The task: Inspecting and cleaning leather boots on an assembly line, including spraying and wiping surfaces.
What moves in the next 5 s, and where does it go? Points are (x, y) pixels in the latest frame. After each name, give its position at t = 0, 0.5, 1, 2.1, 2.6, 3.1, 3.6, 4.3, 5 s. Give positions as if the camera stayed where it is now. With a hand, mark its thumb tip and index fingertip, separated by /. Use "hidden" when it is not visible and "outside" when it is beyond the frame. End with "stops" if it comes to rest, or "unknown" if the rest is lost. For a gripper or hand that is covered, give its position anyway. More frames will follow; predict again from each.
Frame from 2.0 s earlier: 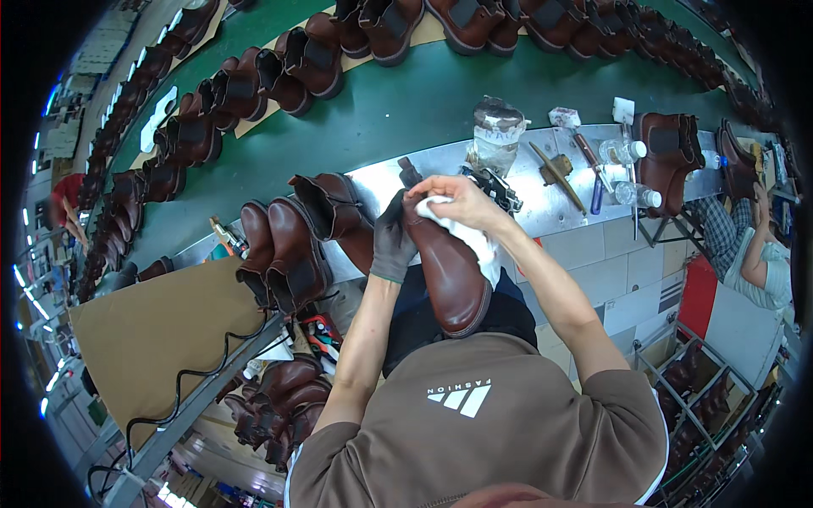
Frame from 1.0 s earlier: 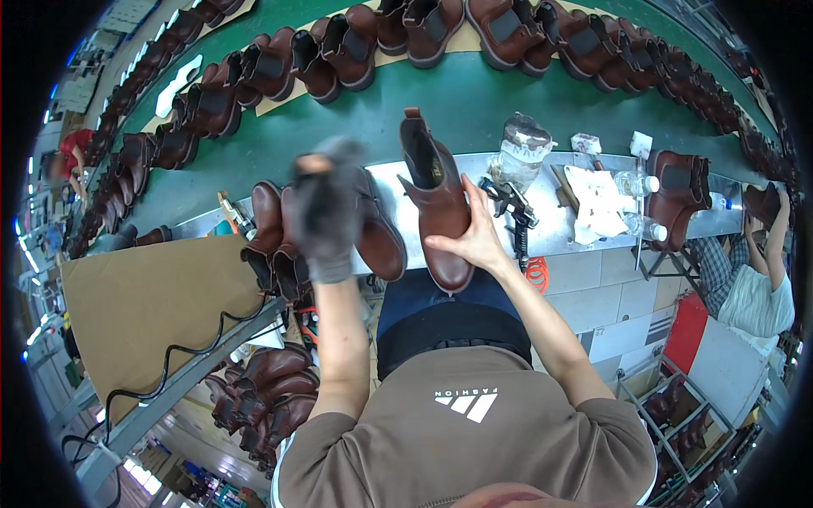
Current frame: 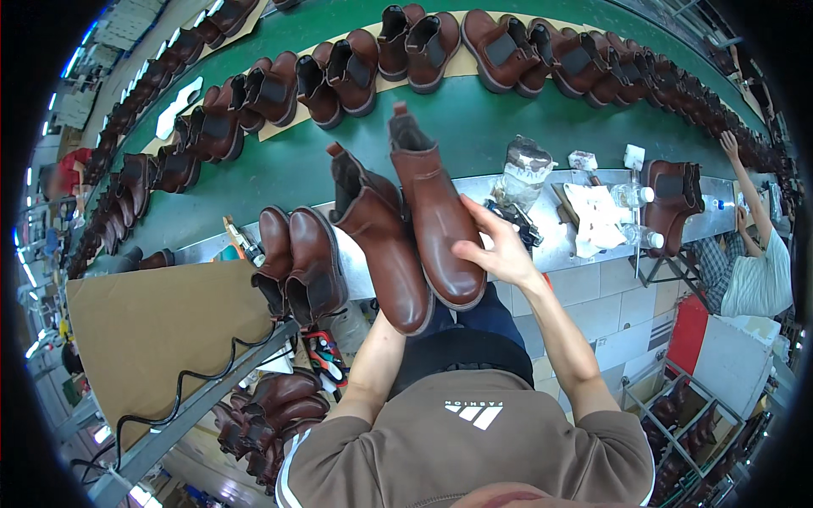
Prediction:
brown leather boot: (438, 216) (414, 173) (405, 175) (398, 165) (389, 177) (402, 165) (415, 157) (449, 214) (424, 210)
brown leather boot: (384, 244) (362, 203) (362, 207) (363, 199) (348, 210) (355, 190) (366, 178) (403, 228) (384, 243)
spray gun with wrapped cup: (518, 197) (519, 199) (500, 141) (459, 147) (484, 141) (511, 152) (491, 163) (539, 203) (528, 196)
left hand: (385, 222)/(397, 208) (363, 220)/(372, 204) (385, 202)/(396, 189) (392, 187)/(403, 173) (382, 176)/(393, 162) (366, 166)/(376, 150) (361, 164)/(372, 149) (371, 201)/(388, 192) (401, 176)/(392, 176)
right hand: (459, 243)/(472, 201) (503, 244)/(511, 234) (470, 227)/(481, 194) (446, 226)/(455, 195) (470, 218)/(476, 224) (480, 225)/(491, 198) (459, 250)/(471, 215) (524, 244)/(528, 245) (530, 243)/(534, 231)

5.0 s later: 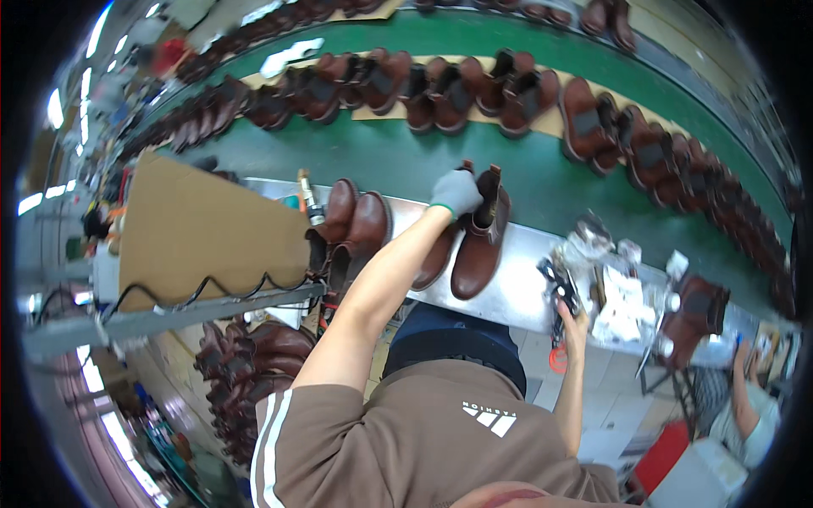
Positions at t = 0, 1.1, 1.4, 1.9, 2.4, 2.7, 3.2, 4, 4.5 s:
brown leather boot: (480, 239) (242, 85) (254, 88) (254, 88) hidden hidden hidden hidden hidden
brown leather boot: (436, 251) (211, 103) (230, 88) (230, 88) hidden hidden hidden hidden hidden
brown leather boot: (269, 108) (269, 108) (269, 108) (281, 105) (335, 55) (487, 228) (482, 255) (490, 263) (485, 252)
brown leather boot: (254, 104) (254, 104) (254, 104) (268, 97) (294, 50) (456, 189) (438, 225) (522, 232) (447, 237)
left hand: (474, 201)/(465, 197) (225, 85)/(224, 85) (241, 91)/(233, 101) (258, 98)/(255, 99) (273, 86)/(264, 82) (417, 243)/(408, 243) (424, 280)/(419, 276) (404, 211)/(449, 235) (427, 227)/(465, 235)
right hand: (558, 305)/(565, 297) (482, 223)/(500, 195) (481, 234)/(498, 207) (488, 284)/(510, 257) (454, 139)/(475, 113) (551, 168)/(527, 167) (540, 229)/(538, 199) (535, 249)/(508, 252) (541, 246)/(527, 238)

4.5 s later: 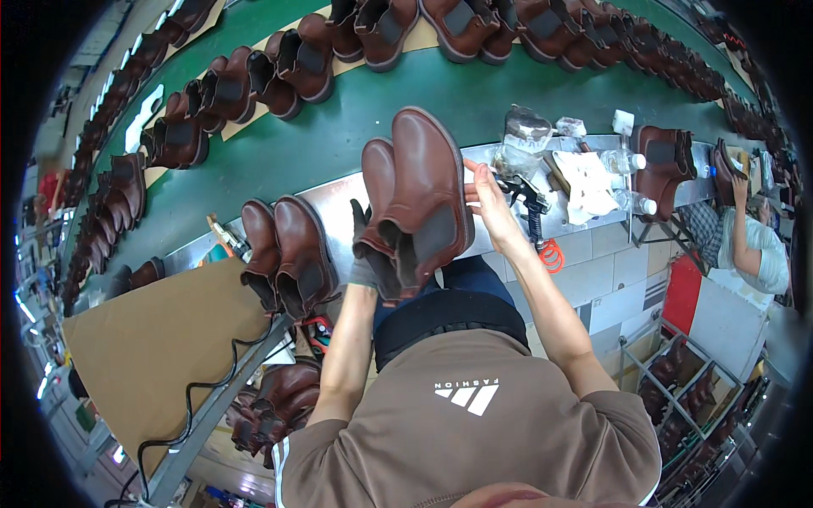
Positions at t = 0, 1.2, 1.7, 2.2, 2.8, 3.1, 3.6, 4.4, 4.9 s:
brown leather boot: (427, 197) (419, 235) (379, 239) (380, 265) (401, 278) (403, 282) (393, 285) stops
brown leather boot: (380, 203) (455, 212) stops
thin tool with brown handle: hidden hidden hidden (588, 159) (581, 136) (423, 221) (432, 281) (431, 278) (435, 275)
stained white sponge: (570, 127) (570, 127) (570, 127) (572, 128) (561, 86) (363, 181) (350, 187) stops
left hand: (355, 203)/(397, 190) (423, 221)/(390, 197) (313, 219)/(336, 194) (332, 204)/(356, 178) (373, 187)/(384, 158) (372, 171)/(373, 140) (355, 180)/(366, 162) (357, 181)/(367, 156) (361, 178)/(373, 157)
right hand: (484, 168)/(464, 163) (570, 192)/(579, 183) (585, 190)/(596, 183) (592, 164)/(594, 160) (575, 161)/(583, 134) (457, 249)/(443, 214) (475, 304)/(460, 286) (473, 299)/(456, 280) (477, 294)/(461, 278)

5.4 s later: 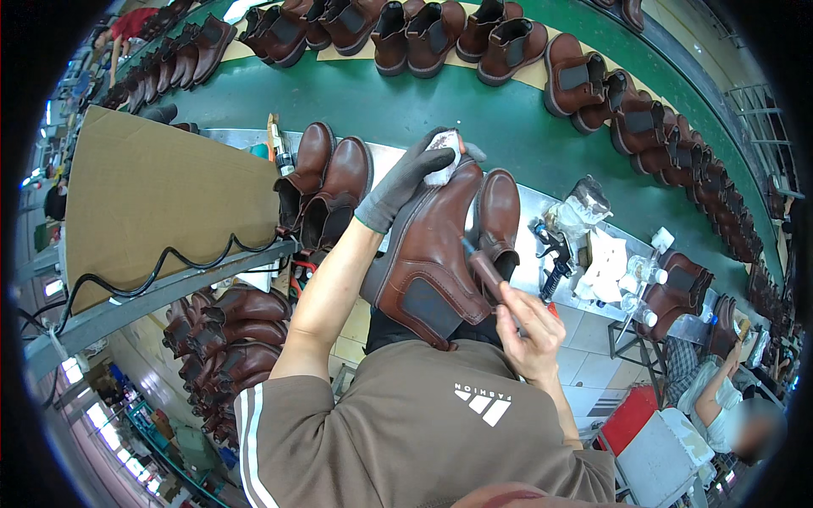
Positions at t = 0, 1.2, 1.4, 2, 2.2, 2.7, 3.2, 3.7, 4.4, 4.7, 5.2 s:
brown leather boot: (424, 262) (429, 257) (434, 264) (430, 248) (427, 234) (426, 209) (444, 202) (442, 214) (433, 240) (437, 222) (437, 222)
brown leather boot: (497, 226) (497, 226) (497, 226) (497, 226) (497, 226) (497, 226) (488, 210) (471, 184) (462, 199) (484, 201) (484, 201)
thin tool with brown handle: (484, 269) (512, 208) (484, 232) (614, 255) hidden hidden hidden hidden hidden hidden hidden
stained white sponge: (442, 156) (497, 142) (458, 178) (642, 214) hidden hidden hidden hidden hidden hidden hidden
left hand: (451, 155)/(467, 145) (418, 122)/(475, 135) (456, 144)/(488, 155) (412, 144)/(443, 160) (411, 138)/(438, 153) (388, 203)/(389, 198) (428, 201)/(424, 181) (442, 230)/(455, 223) (249, 388)/(252, 376) (207, 385)/(208, 378) (190, 347)/(178, 342)
right hand: (502, 307)/(504, 284) (526, 251)/(522, 209) (499, 260)/(500, 186) (598, 255)/(630, 234) (617, 277)/(642, 265) (567, 268)/(581, 247) (521, 215)/(517, 190) (492, 216)/(512, 184) (443, 237)/(462, 218) (252, 334)/(243, 314) (206, 346)/(200, 333)

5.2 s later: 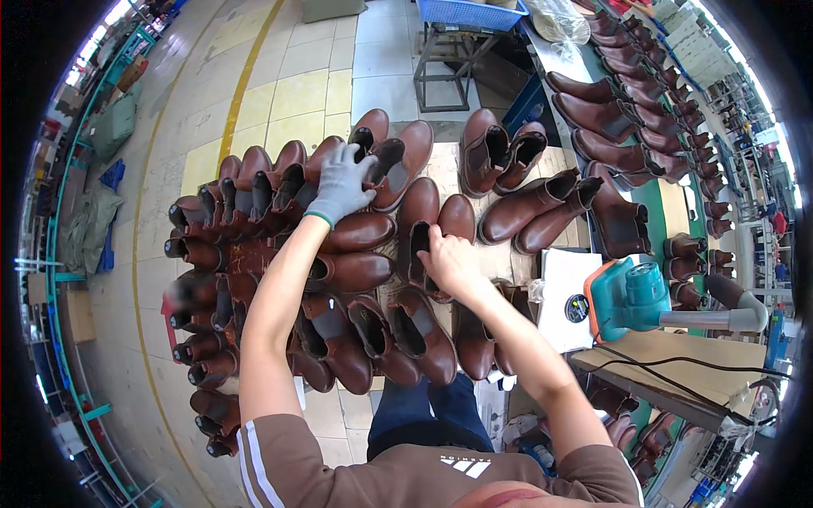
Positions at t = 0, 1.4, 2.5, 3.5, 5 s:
brown leather boot: (611, 445) (611, 445) (611, 445) (611, 445) (621, 418)
brown leather boot: (622, 456) (622, 456) (622, 456) (622, 456) (605, 444)
pair of brown leather boots: (434, 232) (455, 242) (455, 242) hidden hidden
pair of brown leather boots: (502, 152) (477, 124) (489, 157) outside hidden
pair of brown leather boots: (540, 211) (606, 161) (560, 175) (560, 175) hidden
left hand: (374, 191)/(375, 162) (494, 171)/(498, 158) (439, 199)/(438, 187) (550, 490)/(565, 479) (595, 437)/(594, 437)
right hand: (423, 257)/(439, 239) (652, 180)/(657, 175) (506, 159)/(510, 160) outside (611, 447)/(599, 440)

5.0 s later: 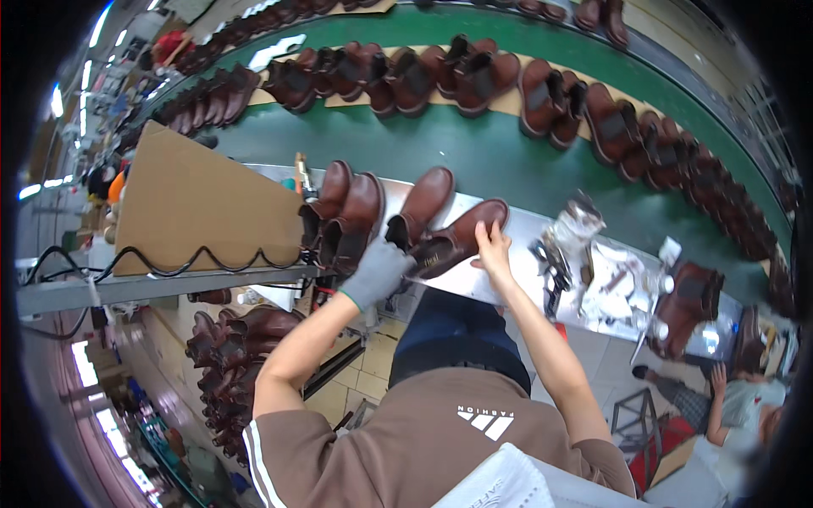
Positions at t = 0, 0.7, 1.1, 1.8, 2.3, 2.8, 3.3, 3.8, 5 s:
spray gun with wrapped cup: (564, 248) (564, 248) (568, 247) (619, 247) stops
brown leather boot: (422, 207) (385, 208) stops
brown leather boot: (459, 239) (421, 219) stops
brown leather boot: (296, 84) (302, 87) (286, 106) (426, 104) (537, 259) (546, 255) (519, 254) (547, 248) (550, 242)
brown leather boot: (276, 79) (286, 73) (277, 85) (371, 136) (499, 227) (574, 230) (483, 202) (483, 226) (501, 201)
left hand: (399, 273)/(401, 273) (272, 88)/(265, 83) (268, 87)/(261, 88) (350, 116)/(344, 100) (446, 230)/(456, 228) (471, 196)/(497, 210) (455, 218)/(477, 229) (466, 227)/(480, 223) (476, 181)/(468, 161)
right hand: (476, 224)/(489, 225) (533, 313)/(537, 313) (548, 308)/(571, 305) (603, 288)/(633, 278) (572, 259)/(556, 258) (552, 288)/(539, 289) (582, 258)/(564, 249) (561, 279)/(557, 275) (601, 278)/(618, 282)

